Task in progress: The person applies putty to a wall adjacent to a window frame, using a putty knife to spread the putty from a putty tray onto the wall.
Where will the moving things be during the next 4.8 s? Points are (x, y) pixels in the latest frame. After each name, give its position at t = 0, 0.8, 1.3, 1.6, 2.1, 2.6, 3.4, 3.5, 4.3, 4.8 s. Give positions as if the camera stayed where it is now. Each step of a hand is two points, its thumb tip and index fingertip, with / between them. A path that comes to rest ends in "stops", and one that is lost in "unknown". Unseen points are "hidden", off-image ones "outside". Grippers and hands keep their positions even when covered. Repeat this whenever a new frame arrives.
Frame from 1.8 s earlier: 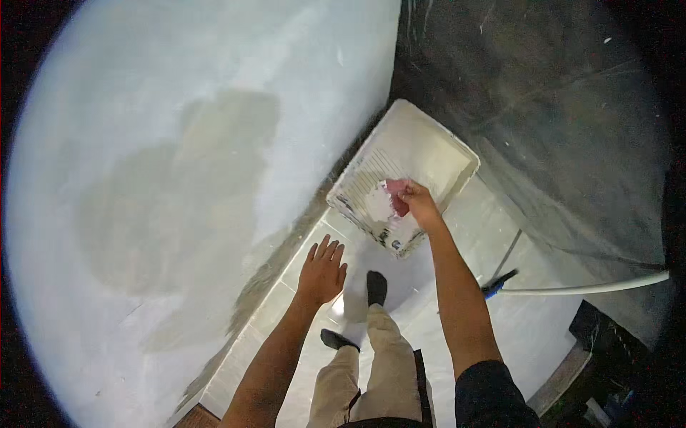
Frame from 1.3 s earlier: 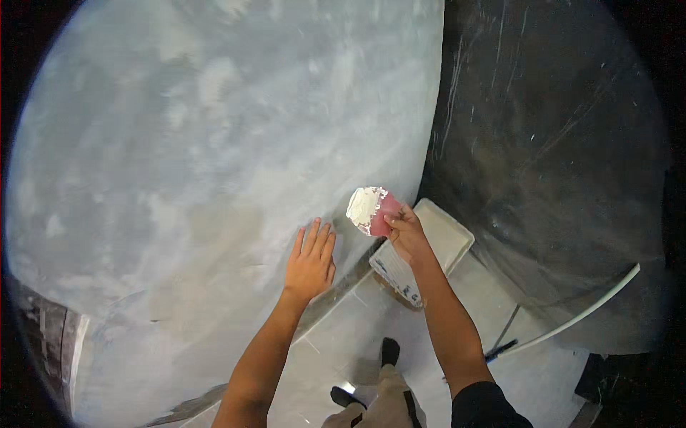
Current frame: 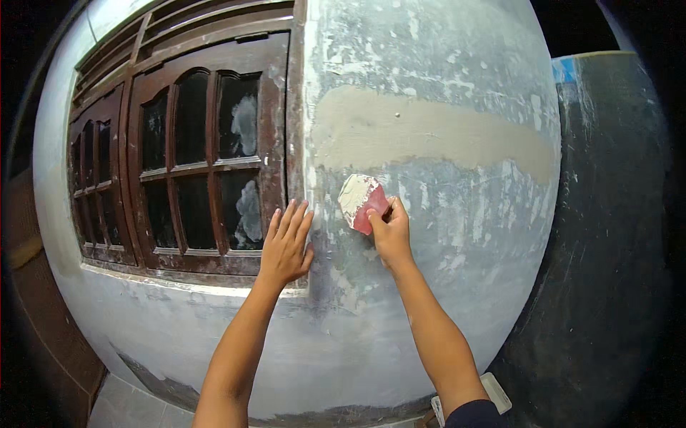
red plastic putty knife: (362, 202) (335, 215) (337, 212) (339, 210) (342, 210) (347, 226) (373, 169) (378, 165) (383, 173) (377, 178)
left hand: (308, 246)/(310, 211) (308, 229)/(306, 200) (313, 210)/(310, 185) (314, 207)/(313, 183) (313, 189)/(313, 169) stops
right hand: (369, 212)/(374, 210) (326, 234)/(334, 237) (331, 235)/(332, 232) (332, 231)/(334, 230) (339, 235)/(338, 233) (366, 230)/(366, 224) (388, 159)/(380, 143) (394, 160)/(389, 143) (396, 170)/(394, 153) (394, 172)/(392, 155)

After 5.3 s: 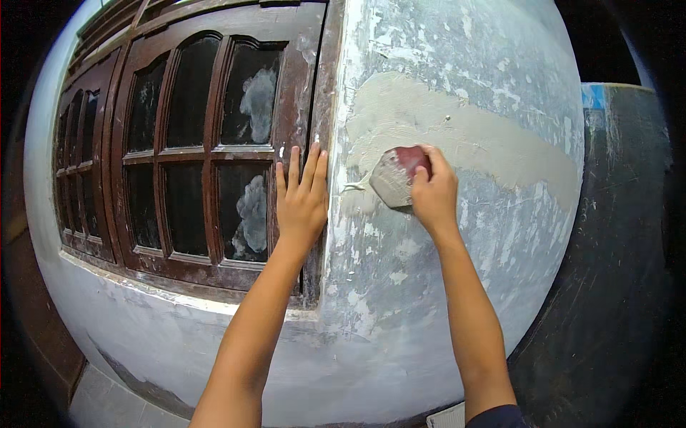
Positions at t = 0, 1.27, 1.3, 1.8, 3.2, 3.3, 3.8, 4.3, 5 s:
red plastic putty knife: (400, 175) (381, 147) (385, 140) (364, 162) (418, 123) (414, 138) (393, 171) (424, 180) (423, 184)
right hand: (430, 167)/(429, 145) (404, 128)/(391, 110) (406, 125)/(392, 106) (379, 138)/(361, 122) (443, 119)/(440, 100) (439, 134)/(438, 115) (418, 171)/(424, 152) (443, 179)/(447, 164) (445, 187)/(451, 175)

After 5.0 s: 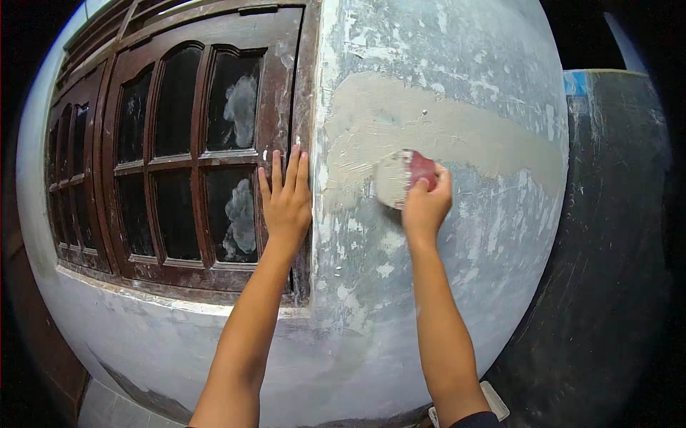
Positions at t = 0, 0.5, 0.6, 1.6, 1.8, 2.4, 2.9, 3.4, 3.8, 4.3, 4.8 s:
red plastic putty knife: (404, 179) (398, 182) (371, 171) (374, 182) (412, 198) (403, 188) (387, 183) (385, 181) (355, 181) (370, 188) (375, 184)
right hand: (426, 180)/(432, 168) (420, 189)/(429, 177) (399, 176)/(408, 164) (393, 183)/(401, 170) (424, 200)/(432, 190) (420, 194)/(429, 181) (409, 188)/(417, 176) (405, 182)/(412, 170) (377, 183)/(386, 169) (391, 191)/(400, 176) (399, 187)/(408, 176)

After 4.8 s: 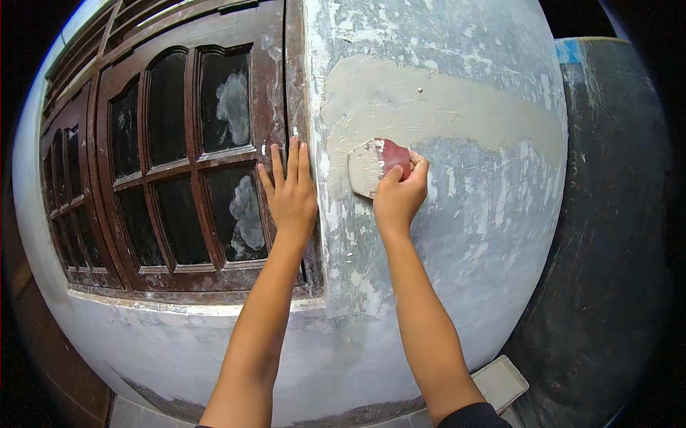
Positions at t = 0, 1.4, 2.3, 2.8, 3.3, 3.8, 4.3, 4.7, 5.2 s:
red plastic putty knife: (378, 167) (472, 328) (458, 356) (455, 364) (453, 366) (451, 367) (452, 375) (441, 373) (432, 337)
left hand: (305, 175)/(301, 145) (446, 347)/(455, 333) (418, 378)/(421, 369) (421, 393)/(424, 385) (416, 396)/(418, 389) (416, 399)/(417, 392) (411, 404)/(412, 397) (406, 393)/(407, 385) (400, 348)/(406, 333)
right hand: (403, 168)/(410, 156) (482, 329)/(484, 325) (463, 356)/(463, 352) (460, 363)/(459, 360) (458, 367)/(457, 362) (457, 367)/(454, 364) (456, 375)/(455, 371) (447, 371)/(445, 368) (436, 343)/(440, 337)

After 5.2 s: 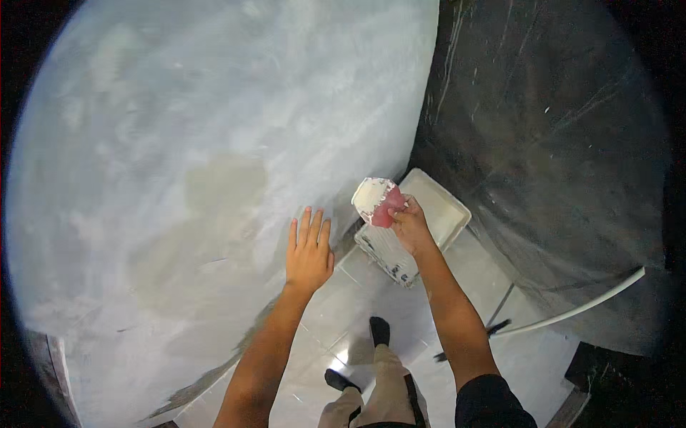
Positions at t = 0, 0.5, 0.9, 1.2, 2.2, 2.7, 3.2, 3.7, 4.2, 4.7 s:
red plastic putty knife: (377, 201) (337, 203) hidden hidden hidden hidden hidden hidden hidden hidden
left hand: (326, 249)/(326, 220) (228, 322)/(194, 289) unknown
right hand: (388, 211)/(391, 196) (376, 230)/(363, 177) unknown

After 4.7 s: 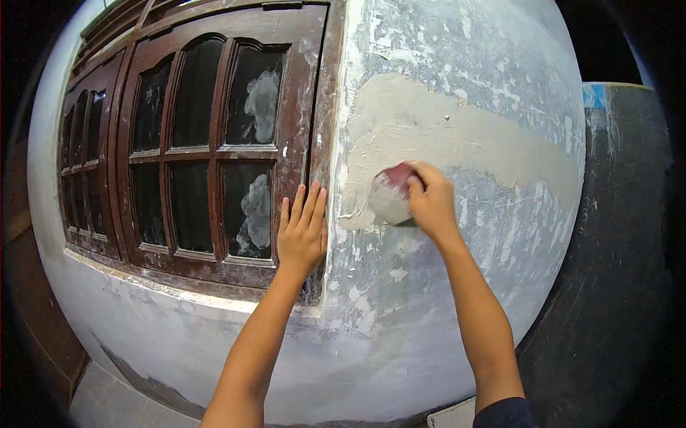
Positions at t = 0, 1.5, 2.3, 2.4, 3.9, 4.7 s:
red plastic putty knife: (394, 194) (372, 202) (357, 193) (353, 197) (380, 205) (394, 213)
right hand: (413, 182)/(406, 167) (395, 185)/(388, 171) (377, 173)/(368, 160) (371, 178)/(360, 166) (405, 195)/(401, 180) (415, 206)/(415, 192)

